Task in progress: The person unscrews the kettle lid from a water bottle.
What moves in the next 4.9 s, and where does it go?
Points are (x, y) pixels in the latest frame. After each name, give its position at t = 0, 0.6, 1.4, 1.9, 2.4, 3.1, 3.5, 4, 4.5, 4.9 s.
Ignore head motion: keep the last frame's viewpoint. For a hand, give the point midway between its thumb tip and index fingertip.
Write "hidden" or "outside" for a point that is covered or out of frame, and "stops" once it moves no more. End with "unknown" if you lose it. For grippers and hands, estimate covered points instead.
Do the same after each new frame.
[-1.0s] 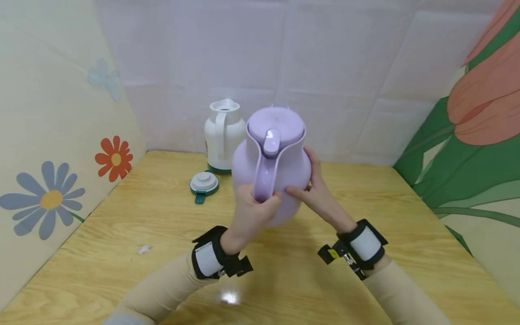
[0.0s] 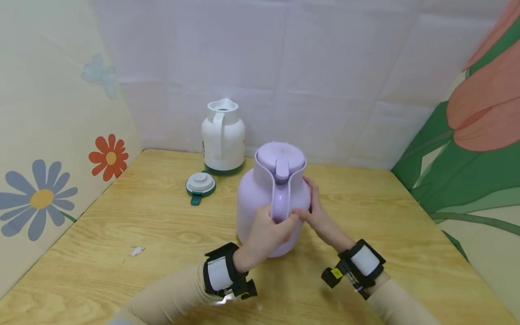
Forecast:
right hand: (307, 190) (285, 164) (286, 168) (294, 168) (294, 165) (298, 163) (305, 155) (287, 164) (303, 163) (294, 160)

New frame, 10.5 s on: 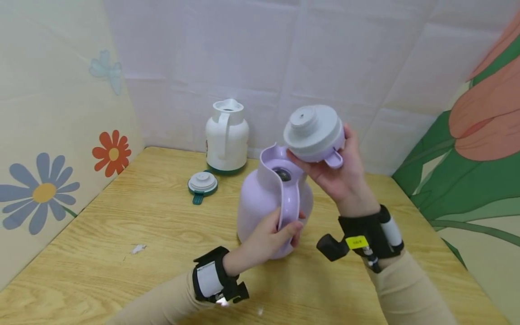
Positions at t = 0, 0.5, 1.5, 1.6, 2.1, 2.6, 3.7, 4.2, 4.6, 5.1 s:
purple and grey kettle lid: (314, 135) (316, 142) (289, 144) (288, 148) (284, 152) (301, 156) (347, 174) (336, 185) (338, 189) (339, 187)
left hand: (314, 221) (275, 155) (269, 134) (268, 136) (264, 142) (276, 151) (310, 223) stops
right hand: (338, 119) (335, 135) (321, 138) (321, 138) (309, 155) (309, 193) (359, 193) (350, 201) (351, 205) (350, 208)

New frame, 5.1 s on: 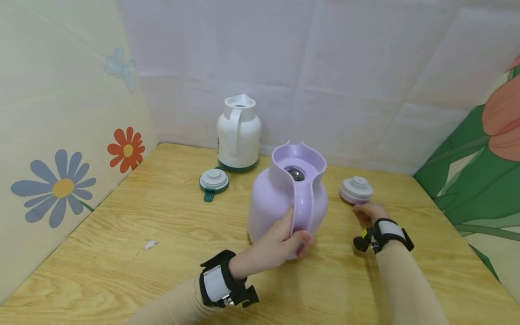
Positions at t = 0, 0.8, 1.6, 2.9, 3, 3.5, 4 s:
purple thermos kettle: (288, 202) (288, 202) (287, 203) (352, 118) (346, 125) (332, 144) (332, 151)
left hand: (322, 229) (321, 233) (303, 259) (273, 256) (268, 260) (257, 264) (248, 263)

